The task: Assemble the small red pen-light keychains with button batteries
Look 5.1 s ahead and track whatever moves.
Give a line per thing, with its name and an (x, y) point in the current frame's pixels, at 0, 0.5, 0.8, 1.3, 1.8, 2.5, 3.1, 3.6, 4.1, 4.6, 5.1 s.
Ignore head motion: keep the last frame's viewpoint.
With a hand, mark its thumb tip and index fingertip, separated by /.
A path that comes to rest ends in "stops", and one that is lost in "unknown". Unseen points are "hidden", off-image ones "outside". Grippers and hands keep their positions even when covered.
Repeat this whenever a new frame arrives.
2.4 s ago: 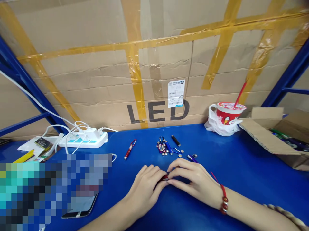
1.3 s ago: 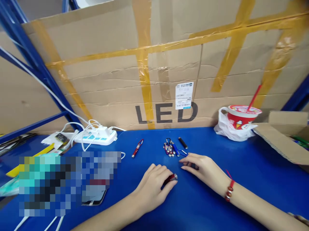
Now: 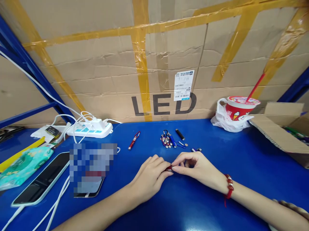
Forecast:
red pen-light barrel: (169, 169) (168, 168) (168, 167) (164, 167) (165, 168) (165, 169) (164, 167) (167, 165) (166, 166) (162, 164) (162, 165)
silver button battery: hidden hidden hidden hidden hidden hidden (186, 148) (174, 155) (171, 166) hidden hidden
left hand: (171, 171)/(171, 172) (171, 170)/(171, 172) (171, 170)/(171, 171) (169, 168)/(168, 171) (170, 168)/(167, 173) (170, 169)/(167, 174) (169, 167)/(166, 172) (169, 167)/(168, 170) (169, 167)/(169, 171) (167, 164)/(166, 169) (168, 163)/(167, 166)
right hand: (172, 168)/(172, 167) (177, 170)/(170, 167) (177, 171)/(173, 168) (183, 151)/(179, 149) (189, 148)/(186, 149) (189, 148)/(186, 147) (189, 148)/(186, 150) (179, 160)/(174, 157) (177, 169)/(170, 168) (193, 141)/(187, 139) (196, 141)/(195, 142)

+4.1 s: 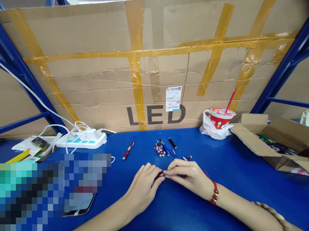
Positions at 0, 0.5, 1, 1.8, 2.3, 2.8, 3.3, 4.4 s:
red pen-light barrel: (160, 174) (156, 173) (156, 173) (154, 169) (157, 174) (151, 169) (153, 173) (149, 165)
left hand: (163, 175)/(162, 179) (161, 172)/(160, 177) (162, 171)/(161, 174) (160, 168)/(161, 170) (162, 173)/(162, 176) (157, 165)/(155, 176) (159, 167)/(153, 179) (154, 164)/(152, 169)
right hand: (170, 176)/(164, 175) (183, 149)/(178, 147) (186, 148)/(186, 150) (182, 155)/(180, 153) (173, 164)/(168, 164) (170, 167)/(165, 166) (169, 168)/(166, 166) (171, 161)/(168, 158)

